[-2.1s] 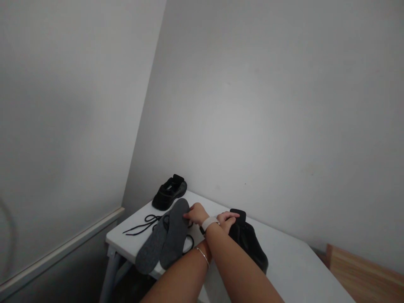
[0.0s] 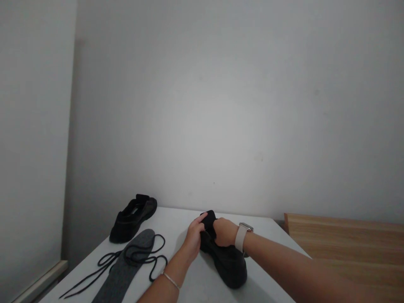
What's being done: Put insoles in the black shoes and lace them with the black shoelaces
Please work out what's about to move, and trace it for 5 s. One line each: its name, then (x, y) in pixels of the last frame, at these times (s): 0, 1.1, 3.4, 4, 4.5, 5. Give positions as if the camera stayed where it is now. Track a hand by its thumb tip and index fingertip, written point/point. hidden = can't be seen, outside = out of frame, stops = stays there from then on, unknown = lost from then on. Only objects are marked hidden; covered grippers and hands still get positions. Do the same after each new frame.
black shoe: (224, 257) (223, 256) hidden (220, 247) (219, 259) (218, 264)
black shoelace: (148, 254) (148, 254) (148, 254) (159, 239) (173, 200) (208, 197)
right hand: (217, 239)/(215, 234) (217, 236)/(215, 233) (185, 237)/(184, 245) (128, 269)/(130, 262) (185, 183)/(185, 184) (211, 197)/(211, 196)

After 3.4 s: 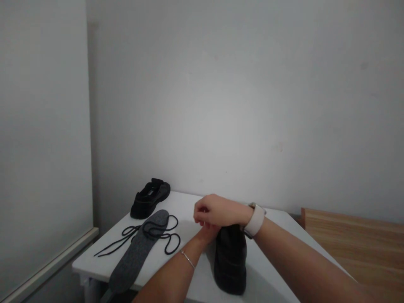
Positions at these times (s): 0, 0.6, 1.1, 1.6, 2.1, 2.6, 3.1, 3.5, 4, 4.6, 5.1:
black shoe: hidden (230, 233) (230, 244) (230, 247) stops
black shoelace: (163, 231) (175, 220) (188, 185) (220, 185) (214, 213) (214, 218) (214, 218) stops
right hand: (199, 220)/(197, 228) (147, 241)/(149, 236) (198, 170)/(198, 170) (224, 185)/(224, 184) (244, 218)/(243, 219) (241, 222)/(240, 224) stops

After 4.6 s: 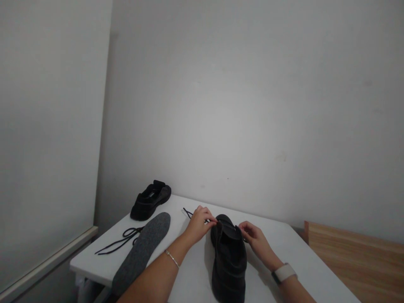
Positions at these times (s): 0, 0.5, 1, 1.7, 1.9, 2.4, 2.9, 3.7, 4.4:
black shoelace: (216, 222) (216, 222) (216, 222) (216, 222) (216, 221) (218, 223) (219, 222) (251, 182) (255, 179)
left hand: (218, 223)/(219, 224) (214, 224)/(219, 224) (214, 225)/(219, 222) (217, 224)/(218, 223) (216, 223)/(219, 223) (214, 224)/(216, 222) (215, 223)/(217, 222) (212, 222)/(212, 224) (220, 215)/(222, 219)
right hand: (239, 229)/(240, 233) (238, 228)/(238, 230) (240, 229)/(235, 229) (239, 229)/(236, 231) (242, 223)/(235, 222) (234, 220)/(232, 225) (228, 223)/(222, 224) (266, 159)/(267, 162) (284, 153)/(283, 154)

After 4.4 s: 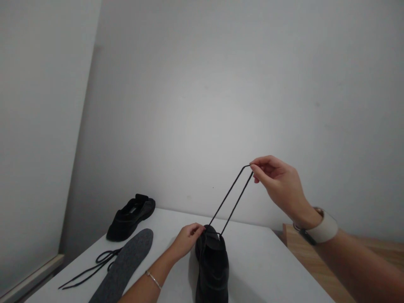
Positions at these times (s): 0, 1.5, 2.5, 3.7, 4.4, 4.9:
left hand: (203, 226)/(206, 230) (207, 230)/(206, 229) (217, 242)/(216, 233) (206, 232)/(205, 233) (209, 229)/(207, 232) (210, 223)/(210, 225)
right hand: (252, 166)/(252, 167) (246, 172)/(244, 172) (243, 166)/(242, 166) (248, 165)/(245, 164) stops

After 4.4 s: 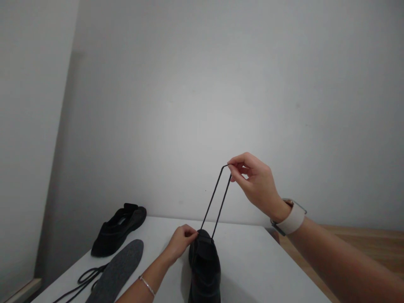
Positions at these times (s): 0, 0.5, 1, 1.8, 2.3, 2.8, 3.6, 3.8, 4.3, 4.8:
black shoelace: (217, 189) (217, 187) (215, 189) (218, 193) (214, 193) (214, 194) (209, 234) (211, 238) stops
left hand: (200, 234)/(198, 237) (201, 228)/(201, 230) (220, 175)/(221, 180) (226, 173)/(228, 174) (222, 169)/(222, 175) (223, 171)/(224, 175) (165, 185)/(165, 187) (166, 205)/(167, 206) (188, 240)/(192, 241) (190, 242)/(193, 243)
right hand: (231, 168)/(229, 168) (231, 167)/(229, 166) (228, 164)/(227, 163) (223, 163)/(222, 163) (223, 180)/(221, 171) (221, 177)/(220, 172) (265, 198)/(262, 197) (256, 216)/(253, 215) (219, 244)/(217, 245) (217, 244)/(216, 246)

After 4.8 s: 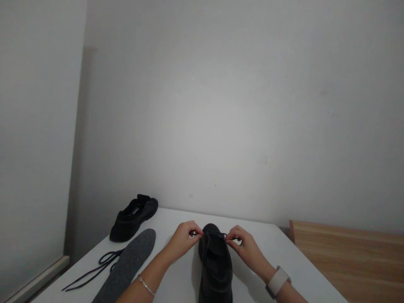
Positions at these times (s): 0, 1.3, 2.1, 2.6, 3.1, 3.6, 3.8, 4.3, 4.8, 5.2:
black shoelace: (220, 236) (215, 232) (196, 242) (195, 244) (217, 230) (223, 235) (223, 236) (200, 236) (218, 236) (220, 236)
left hand: (201, 236)/(204, 237) (209, 240)/(211, 238) (198, 237)/(204, 235) (198, 240)/(204, 240) (214, 203)/(217, 204) (206, 194)/(205, 195) (209, 220)/(203, 226) (211, 228)/(206, 233) (213, 235)/(206, 239) (213, 232)/(206, 233)
right hand: (228, 240)/(226, 242) (223, 236)/(219, 238) (227, 237)/(221, 237) (226, 237)/(221, 238) (222, 219)/(220, 219) (239, 189)/(239, 192) (229, 219)/(227, 221) (221, 232)/(224, 237) (223, 240)/(227, 245) (230, 241)/(236, 241)

